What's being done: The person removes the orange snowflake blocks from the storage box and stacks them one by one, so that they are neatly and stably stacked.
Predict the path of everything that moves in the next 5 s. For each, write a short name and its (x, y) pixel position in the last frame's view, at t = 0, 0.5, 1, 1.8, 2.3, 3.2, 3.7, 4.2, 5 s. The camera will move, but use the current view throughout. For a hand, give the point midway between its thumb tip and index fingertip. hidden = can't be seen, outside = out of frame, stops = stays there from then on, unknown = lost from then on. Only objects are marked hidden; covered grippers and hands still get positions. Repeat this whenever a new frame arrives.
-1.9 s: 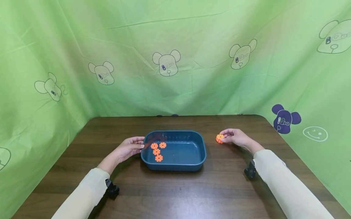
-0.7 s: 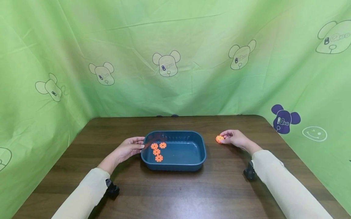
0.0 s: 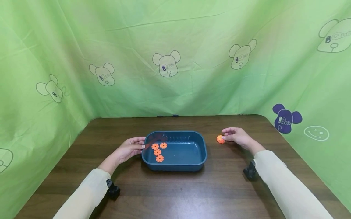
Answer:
right hand: (231, 135) (225, 129) (205, 129) (177, 140) (171, 150) (169, 157) (168, 159) stops

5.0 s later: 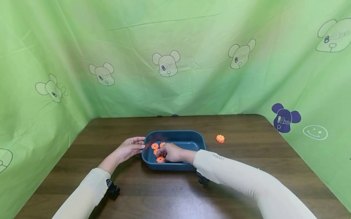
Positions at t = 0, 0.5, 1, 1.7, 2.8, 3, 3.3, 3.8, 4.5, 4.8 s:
orange snowflake block: (160, 159) (160, 159) (165, 153) (179, 138) (212, 128) (216, 128) (220, 130) (221, 134) (220, 137) (220, 138)
right hand: (168, 159) (169, 159) (173, 153) (187, 139) (221, 128) (224, 129) (228, 131) (230, 135) (229, 137) (229, 138)

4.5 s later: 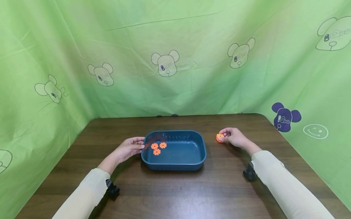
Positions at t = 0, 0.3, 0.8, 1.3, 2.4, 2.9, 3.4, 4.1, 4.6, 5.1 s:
right hand: (229, 137) (229, 137) (229, 137) (229, 136) (204, 128) (186, 133) (172, 138) (169, 144) (170, 147) (172, 150)

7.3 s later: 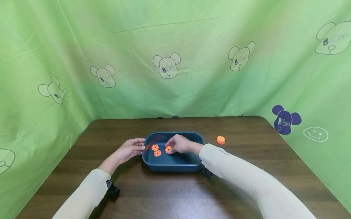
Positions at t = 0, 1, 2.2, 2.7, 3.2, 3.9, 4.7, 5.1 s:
orange snowflake block: (168, 149) (175, 139) (207, 127) (217, 129) (222, 133) (222, 136) stops
right hand: (176, 150) (185, 138) (216, 127) (226, 129) (232, 134) (232, 136) stops

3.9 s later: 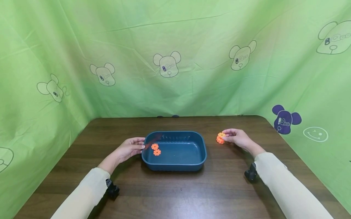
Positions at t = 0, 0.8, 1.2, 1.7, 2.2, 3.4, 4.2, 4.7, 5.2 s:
right hand: (232, 135) (231, 137) (231, 138) (231, 138) (232, 135) (196, 131) (171, 141) (167, 147) (167, 152)

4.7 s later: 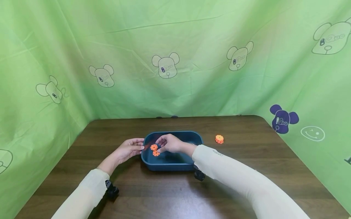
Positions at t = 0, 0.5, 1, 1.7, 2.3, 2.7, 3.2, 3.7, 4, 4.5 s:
orange snowflake block: (156, 153) (156, 153) (156, 156) (156, 157) (157, 158) (158, 157) (160, 155) (163, 148) (167, 143) (179, 133)
right hand: (166, 147) (166, 152) (164, 155) (163, 157) (164, 158) (166, 157) (168, 155) (171, 149) (175, 143) (187, 134)

